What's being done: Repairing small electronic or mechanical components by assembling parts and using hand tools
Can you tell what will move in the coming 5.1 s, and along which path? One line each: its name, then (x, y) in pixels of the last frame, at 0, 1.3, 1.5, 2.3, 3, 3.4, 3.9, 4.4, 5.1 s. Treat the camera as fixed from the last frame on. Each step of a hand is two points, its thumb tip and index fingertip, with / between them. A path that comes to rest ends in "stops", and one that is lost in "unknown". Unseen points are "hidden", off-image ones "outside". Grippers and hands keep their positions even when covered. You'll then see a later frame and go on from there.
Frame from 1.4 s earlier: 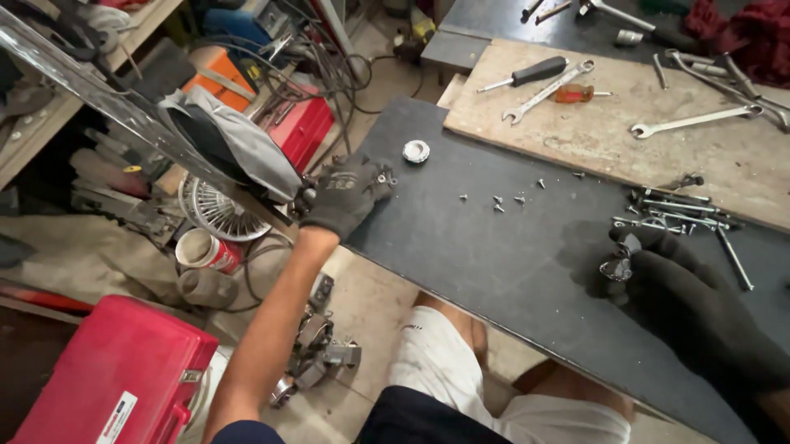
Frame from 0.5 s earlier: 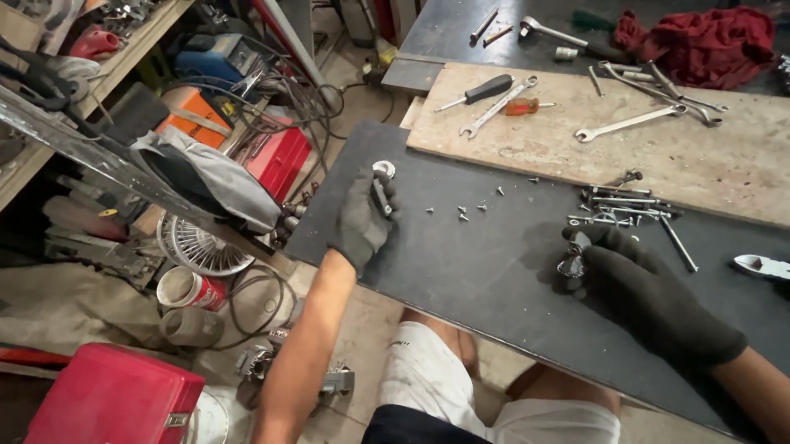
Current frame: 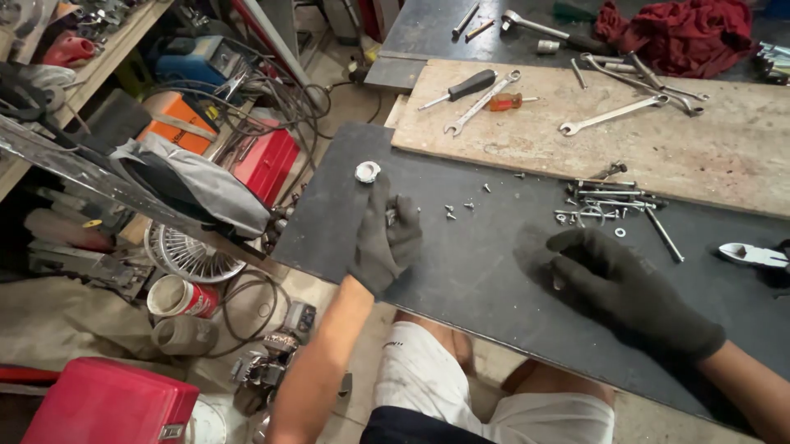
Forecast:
small dark rectangular block with eyelets: (393, 218) (482, 232) (542, 223) (574, 230) (572, 234) (571, 230) (565, 240) (567, 231) (587, 229)
curved metal component with ring terminals: (559, 279) (553, 269) (553, 269) (567, 255) (550, 248) (540, 241) (522, 225) (534, 225) (555, 232)
left hand: (383, 174)/(401, 213) (489, 203)/(502, 200) (571, 222)/(552, 201) (534, 270)/(539, 217) (558, 243)/(559, 220) (546, 242)/(550, 218) (518, 216)/(520, 205) (539, 221)/(528, 212) (554, 229)/(545, 237)
right hand: (557, 263)/(551, 251) (573, 241)/(563, 234) (568, 256)/(562, 221) (567, 242)/(572, 227) (551, 252)/(546, 236) (558, 229)/(557, 224) (565, 235)/(567, 227) (562, 226)/(566, 222) (564, 240)/(572, 225)

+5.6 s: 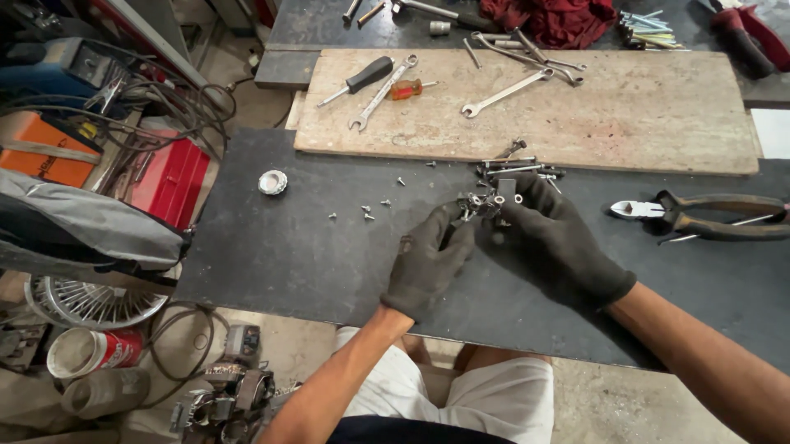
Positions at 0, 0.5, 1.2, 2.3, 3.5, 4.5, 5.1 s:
small dark rectangular block with eyelets: (506, 191) (532, 174) (499, 190) (491, 205) (489, 216) (492, 207) (481, 204)
curved metal component with ring terminals: (478, 206) (504, 190) (473, 200) (469, 202) (470, 217) (459, 208) (474, 216)
left hand: (471, 228)/(469, 217) (470, 243)/(474, 205) (478, 197)/(470, 186) (467, 210)/(454, 216) (482, 234)/(472, 217) (457, 213)/(442, 191) (470, 209)/(469, 204)
right hand: (493, 203)/(493, 195) (523, 191)/(519, 178) (495, 206)/(480, 173) (476, 221)/(490, 189) (477, 247)/(474, 198) (481, 223)/(475, 190) (469, 229)/(469, 192)

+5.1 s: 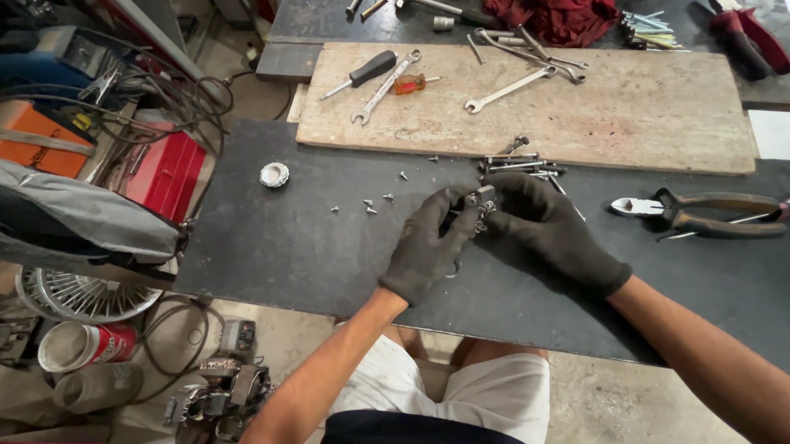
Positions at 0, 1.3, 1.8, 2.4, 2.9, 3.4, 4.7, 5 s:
small dark rectangular block with eyelets: (485, 197) (448, 207) (409, 209) (367, 212) (326, 224) (338, 226) (355, 220) (352, 219)
curved metal component with ring terminals: (478, 210) (455, 200) (433, 225) (342, 226) (279, 249) (268, 237) (244, 264) (236, 269)
left hand: (475, 203)/(472, 198) (437, 177)/(444, 187) (441, 179)/(446, 190) (343, 166)/(369, 187) (335, 222)/(326, 196) (343, 237)/(327, 208) (298, 248)/(303, 226) (287, 249)/(303, 232)
right hand: (474, 223)/(473, 186) (482, 215)/(483, 173) (486, 188)/(500, 161) (447, 271)/(438, 240) (389, 265)/(371, 214) (343, 245)/(348, 231) (360, 230)/(350, 205) (356, 234)/(347, 211)

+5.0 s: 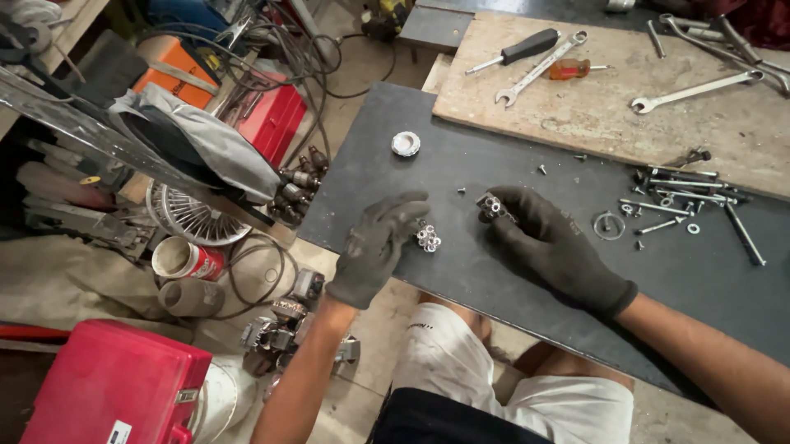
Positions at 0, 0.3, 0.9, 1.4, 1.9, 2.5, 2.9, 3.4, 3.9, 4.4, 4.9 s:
curved metal component with ring terminals: (427, 238) (427, 238) (427, 238) (427, 238) (427, 238) (427, 238) (434, 244) (440, 247) (431, 237) (423, 229) (416, 222)
left hand: (417, 222)/(433, 209) (416, 234)/(436, 220) (477, 216)/(481, 189) (484, 201)/(482, 181) (472, 190)/(485, 188) (408, 193)/(430, 192) (427, 241)/(438, 224) (454, 251)/(459, 219) (442, 239)/(442, 203) (482, 241)/(473, 193) (492, 239)/(501, 229)
right hand: (494, 223)/(484, 197) (494, 223)/(486, 195) (488, 226)/(483, 209) (493, 218)/(495, 216) (480, 218)/(492, 220) (497, 208)/(503, 207) (497, 202)/(501, 202) (498, 204)/(501, 200) (501, 201)/(503, 198) (495, 219)/(504, 201) (499, 212)/(498, 197)

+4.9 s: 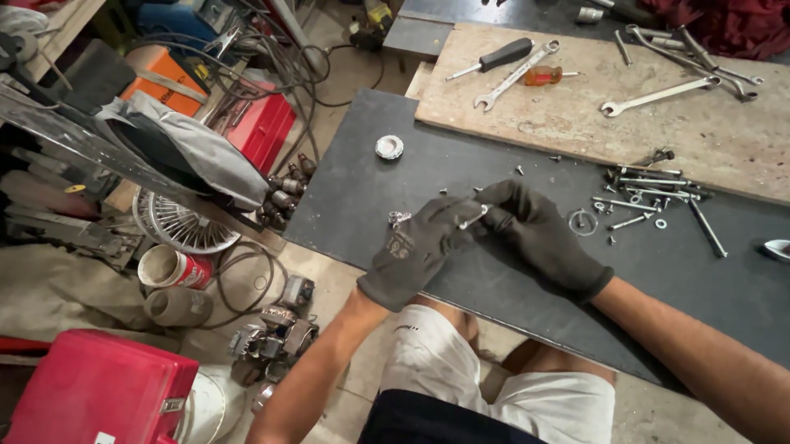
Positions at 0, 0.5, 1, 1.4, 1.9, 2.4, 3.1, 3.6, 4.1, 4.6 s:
small dark rectangular block with eyelets: (473, 216) (463, 210) (465, 201) (466, 198) (466, 197) (466, 199) (466, 199) (477, 209) (467, 208) (467, 232)
curved metal component with ring terminals: (397, 221) (405, 228) (411, 234) (414, 237) (409, 233) (405, 230) (361, 208) (402, 212) (448, 217) (452, 226)
left hand: (470, 236)/(478, 227) (446, 202)/(450, 197) (399, 233)/(417, 213) (429, 249)/(431, 208) (418, 259)/(427, 223) (435, 255)/(409, 201) (355, 165)/(360, 176) (374, 167)/(394, 194) (460, 201)/(462, 184) (463, 214)/(470, 183)

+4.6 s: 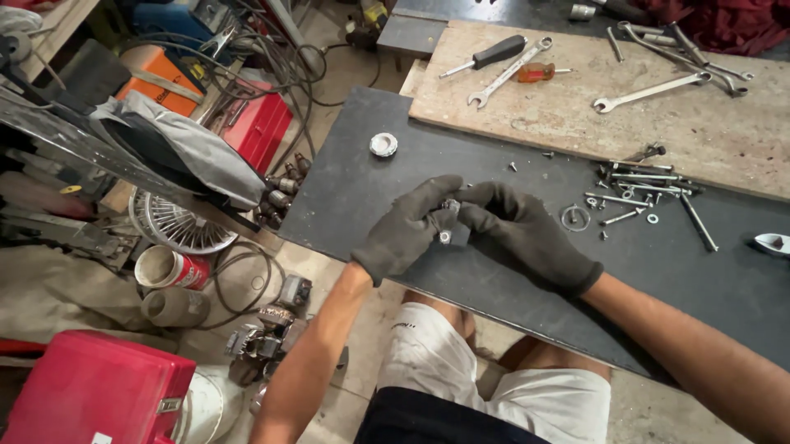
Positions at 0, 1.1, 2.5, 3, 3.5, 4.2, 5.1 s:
small dark rectangular block with eyelets: (460, 227) (475, 211) (474, 211) (475, 210) (472, 210) hidden (476, 202)
curved metal component with ring terminals: (446, 221) (444, 217) (449, 215) (453, 217) (449, 219) (433, 216) (465, 203)
left hand: (457, 209)/(463, 178) (456, 206)/(457, 200) (467, 203)/(459, 188) (470, 206)/(460, 197) (467, 205)/(459, 199) (438, 199)/(436, 193) (469, 204)/(456, 186)
right hand: (462, 207)/(462, 195) (475, 214)/(468, 188) (473, 210)/(464, 184) (472, 209)/(468, 180) (472, 213)/(468, 184) (474, 205)/(468, 191) (471, 219)/(470, 192)

